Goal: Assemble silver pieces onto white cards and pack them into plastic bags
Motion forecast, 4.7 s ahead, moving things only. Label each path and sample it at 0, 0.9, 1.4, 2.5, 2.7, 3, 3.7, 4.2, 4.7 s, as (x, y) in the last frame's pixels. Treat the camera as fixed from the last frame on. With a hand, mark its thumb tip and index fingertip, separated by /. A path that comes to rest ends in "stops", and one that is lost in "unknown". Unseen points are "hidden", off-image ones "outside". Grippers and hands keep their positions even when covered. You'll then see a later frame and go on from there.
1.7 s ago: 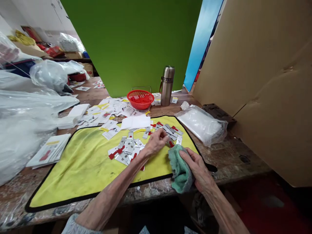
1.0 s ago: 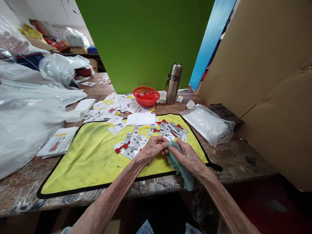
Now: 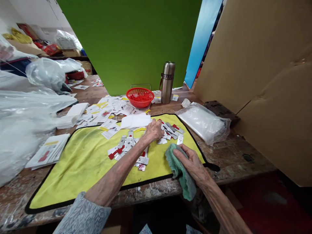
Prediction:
green wiping cloth: (180, 170) (174, 166) (171, 164) (176, 166) (178, 155) (166, 155) (178, 163) (179, 162) (179, 154)
silver plate with red tab: (159, 125) (165, 142) (161, 145) hidden hidden hidden hidden hidden hidden
silver plate with red tab: hidden hidden hidden (158, 125) (160, 130) (163, 138) hidden hidden hidden
silver plate with red tab: hidden hidden hidden hidden hidden hidden hidden (169, 128) (165, 134)
left hand: (162, 133)/(163, 128) (170, 152)/(170, 145) (169, 160)/(167, 142) (158, 131)/(159, 130) (157, 134)/(158, 135) (168, 147)/(164, 147) (165, 138)/(168, 137) (167, 141)/(168, 140) (172, 127)/(167, 129)
right hand: (173, 150)/(174, 154) (164, 142)/(165, 140) (162, 143)/(164, 142) (175, 144)/(171, 144) (182, 139)/(175, 137) (162, 137)/(164, 136) (175, 144)/(173, 142) (176, 144)/(173, 142) (179, 137)/(176, 135)

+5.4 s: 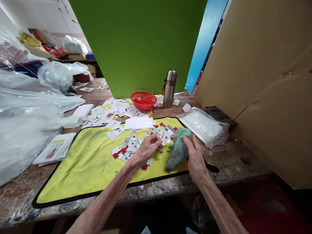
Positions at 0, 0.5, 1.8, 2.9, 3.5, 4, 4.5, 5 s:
green wiping cloth: (179, 150) (170, 156) (175, 165) (174, 167) (185, 167) (184, 166) (176, 151) (176, 157)
silver plate with red tab: (160, 146) (164, 153) hidden hidden hidden hidden hidden hidden
silver plate with red tab: hidden hidden (160, 139) (164, 152) hidden hidden hidden hidden
left hand: (166, 142)/(162, 145) (165, 154)/(161, 157) (156, 137)/(157, 138) (166, 152)/(164, 156) (166, 144)/(165, 139) (166, 138)/(164, 137) (172, 140)/(169, 138) (174, 141)/(168, 139)
right hand: (180, 138)/(178, 134) (167, 139)/(170, 139) (182, 143)/(178, 141) (163, 155)/(165, 158) (183, 146)/(182, 148) (186, 146)/(183, 146) (174, 135)/(175, 135) (166, 143)/(169, 149)

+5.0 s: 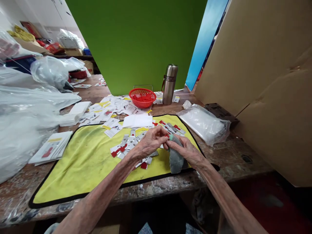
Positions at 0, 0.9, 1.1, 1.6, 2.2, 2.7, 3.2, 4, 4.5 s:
green wiping cloth: (176, 156) (181, 161) (175, 151) (177, 170) (179, 167) (171, 145) (179, 164) (179, 163) (180, 147)
silver plate with red tab: (169, 139) (140, 166) stops
silver plate with red tab: hidden (158, 141) (162, 142) (155, 151) hidden hidden hidden hidden hidden
silver plate with red tab: hidden hidden hidden hidden hidden hidden hidden (176, 129) (172, 135)
left hand: (174, 140)/(168, 137) (153, 140)/(154, 142) (163, 141)/(163, 140) (154, 148)/(151, 149) (157, 131)/(158, 128) (168, 130)/(165, 132) (158, 129)/(155, 129) (172, 129)/(170, 128) (177, 136)/(172, 136)
right hand: (166, 141)/(169, 147) (179, 144)/(176, 145) (173, 136)/(169, 134) (167, 154)/(173, 157) (172, 148)/(172, 151) (170, 133)/(169, 131) (174, 151)/(176, 154) (175, 150)/(174, 153) (175, 137)/(174, 136)

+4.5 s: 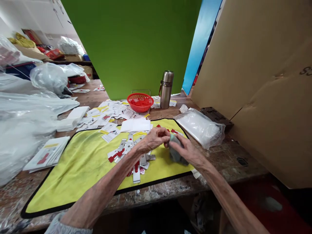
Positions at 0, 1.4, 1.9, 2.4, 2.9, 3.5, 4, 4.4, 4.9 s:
green wiping cloth: (177, 151) (185, 165) (172, 143) (178, 163) (185, 169) (186, 160) (176, 146) (177, 165) (188, 169)
silver plate with red tab: hidden (169, 135) (164, 140) (167, 145) (139, 179) stops
silver plate with red tab: hidden hidden hidden hidden (172, 139) (169, 142) (165, 144) (163, 149) hidden
left hand: (174, 140)/(169, 140) (169, 131)/(169, 136) (170, 142)/(165, 148) (168, 147)/(164, 149) (169, 141)/(172, 140) (173, 138)/(169, 141) (167, 144)/(165, 141) (168, 146)/(161, 145) (163, 145)/(165, 142)
right hand: (172, 141)/(171, 140) (179, 153)/(175, 152) (167, 141)/(166, 140) (166, 154)/(171, 161) (178, 156)/(176, 157) (181, 144)/(179, 144) (174, 136)/(173, 139) (165, 156)/(168, 159) (180, 152)/(180, 153)

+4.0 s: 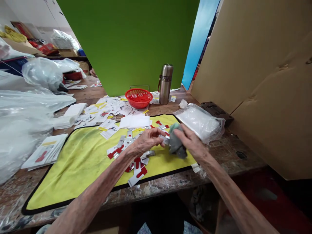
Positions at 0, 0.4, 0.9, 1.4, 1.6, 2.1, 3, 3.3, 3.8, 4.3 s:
green wiping cloth: (176, 142) (177, 160) (188, 164) (187, 160) (171, 149) (174, 151) (191, 177) (196, 168) (189, 157) (181, 163)
silver plate with red tab: hidden hidden hidden (163, 136) (164, 140) (168, 143) hidden hidden hidden hidden
silver plate with red tab: (180, 138) (180, 138) (180, 138) (180, 138) hidden hidden hidden (177, 135) (173, 141) hidden
left hand: (167, 140)/(165, 137) (168, 142)/(161, 141) (163, 141)/(164, 138) (167, 139)/(163, 140) (174, 139)/(169, 143) (173, 145)/(171, 145) (180, 140)/(180, 134) (181, 140)/(182, 140) (175, 139)/(172, 139) (156, 126)/(156, 124)
right hand: (174, 131)/(172, 135) (165, 151)/(168, 154) (180, 147)/(180, 149) (185, 141)/(181, 141) (174, 141)/(169, 132) (177, 130)/(172, 132) (187, 155)/(185, 153) (193, 147)/(189, 147) (186, 144)/(183, 139) (177, 148)/(177, 149)

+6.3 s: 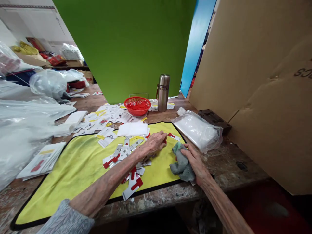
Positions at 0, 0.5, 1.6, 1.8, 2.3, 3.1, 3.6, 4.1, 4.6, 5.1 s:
green wiping cloth: (182, 163) (160, 152) (181, 164) (181, 154) (173, 159) (179, 160) (178, 159) (172, 154) (172, 158) (172, 159)
silver plate with red tab: (164, 141) (156, 138) hidden hidden hidden hidden hidden hidden hidden hidden
silver plate with red tab: (174, 136) (174, 136) (174, 134) (171, 142) (166, 149) (155, 156) stops
silver plate with red tab: (163, 135) (163, 135) (163, 135) (163, 135) (163, 135) (163, 135) (163, 134) (163, 138) (154, 166) (154, 166)
left hand: (165, 143)/(165, 143) (158, 134)/(155, 135) (172, 138)/(174, 138) (170, 138)/(169, 142) (168, 139)/(165, 142) (163, 137)/(164, 134) (162, 136)/(165, 135) (163, 131)/(160, 133) (148, 134)/(149, 133) (150, 142)/(148, 137)
right hand: (181, 149)/(180, 149) (162, 154)/(157, 145) (182, 148)/(182, 148) (179, 142)/(178, 138) (168, 147)/(169, 146) (177, 144)/(178, 145) (176, 142)/(176, 142) (167, 143)/(167, 139) (167, 145)/(171, 150) (168, 146)/(171, 151)

